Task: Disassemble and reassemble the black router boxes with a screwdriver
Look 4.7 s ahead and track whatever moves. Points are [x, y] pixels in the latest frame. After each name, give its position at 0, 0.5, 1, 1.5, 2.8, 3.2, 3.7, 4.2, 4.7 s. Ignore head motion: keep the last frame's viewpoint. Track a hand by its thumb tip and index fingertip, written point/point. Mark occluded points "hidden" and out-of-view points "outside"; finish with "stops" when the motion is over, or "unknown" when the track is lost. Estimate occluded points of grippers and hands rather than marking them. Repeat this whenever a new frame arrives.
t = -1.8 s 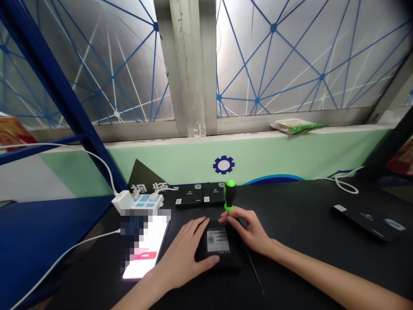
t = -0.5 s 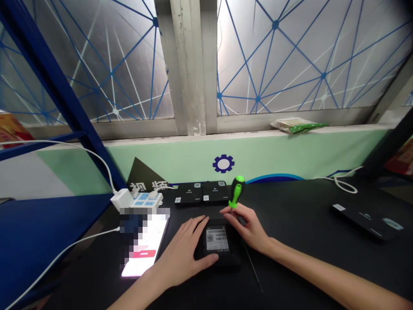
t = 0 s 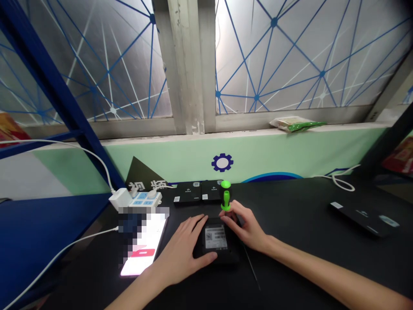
bright green and black screwdriver: [225, 202] [243, 202] [249, 200] [230, 203] [245, 213] [249, 226] [248, 233] [247, 236] [248, 228]
black router box with white label: [216, 239] [216, 239] [216, 239] [216, 240] [216, 240] [216, 240] [215, 239] [215, 238] [214, 248]
left hand: [215, 254]/[211, 217] [215, 254]/[210, 218] [215, 255]/[210, 218] [214, 254]/[209, 218] [213, 254]/[209, 218] [213, 253]/[209, 219] [212, 251]/[208, 219] [212, 245]/[208, 218] [207, 236]/[201, 231]
right hand: [224, 217]/[222, 219] [231, 210]/[226, 217] [237, 205]/[232, 220] [220, 217]/[228, 218] [227, 210]/[221, 217] [226, 217]/[227, 225] [228, 221]/[230, 228] [225, 225]/[235, 239] [227, 216]/[234, 234]

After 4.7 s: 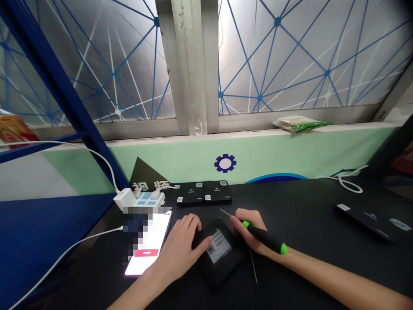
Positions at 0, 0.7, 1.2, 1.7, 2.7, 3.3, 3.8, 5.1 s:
bright green and black screwdriver: [252, 229] [256, 224] [259, 218] [258, 216] [258, 217] [260, 222] [261, 223] [261, 212]
left hand: [211, 237]/[204, 232] [206, 235]/[214, 218] [204, 235]/[215, 222] [205, 236]/[216, 233] [210, 250]/[220, 239] [210, 249]/[220, 240] [210, 250]/[221, 239] [207, 239]/[211, 229]
right hand: [231, 217]/[238, 235] [235, 212]/[243, 222] [248, 200]/[246, 221] [249, 198]/[244, 221] [245, 203]/[243, 222] [245, 205]/[245, 224] [242, 208]/[245, 227] [236, 206]/[249, 230]

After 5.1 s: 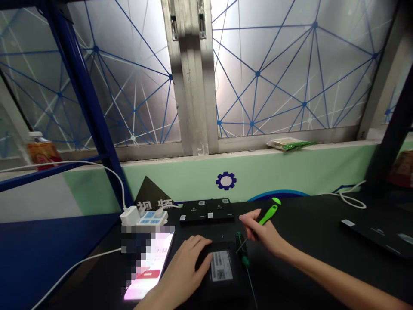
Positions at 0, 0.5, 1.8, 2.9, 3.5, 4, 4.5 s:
bright green and black screwdriver: [261, 221] [248, 214] [227, 217] [233, 217] stops
right hand: [237, 216]/[251, 241] [229, 213]/[243, 231] [217, 225]/[230, 232] [223, 237]/[232, 239] [224, 235]/[229, 238] stops

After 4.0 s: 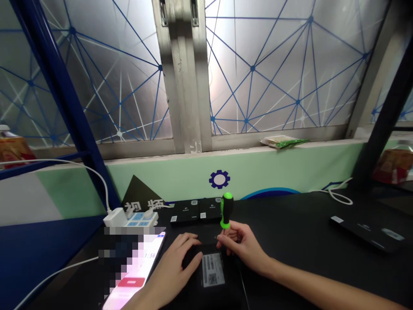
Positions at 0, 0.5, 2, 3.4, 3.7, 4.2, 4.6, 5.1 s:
left hand: [201, 252]/[204, 247] [204, 252]/[206, 246] [206, 257]/[211, 242] stops

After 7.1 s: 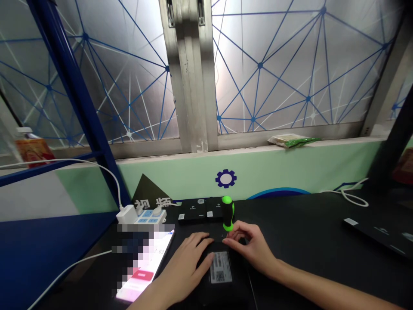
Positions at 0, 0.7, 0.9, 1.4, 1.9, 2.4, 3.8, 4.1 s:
bright green and black screwdriver: [228, 220] [227, 218] [226, 222] [228, 215] [228, 222] [229, 216] [262, 246] [257, 245]
right hand: [222, 242]/[229, 241] [225, 237]/[226, 241] [223, 242]/[227, 241] [227, 235]/[226, 239] [223, 240]/[228, 241] [228, 234]/[226, 239] [237, 231]/[235, 246] [234, 233]/[241, 257]

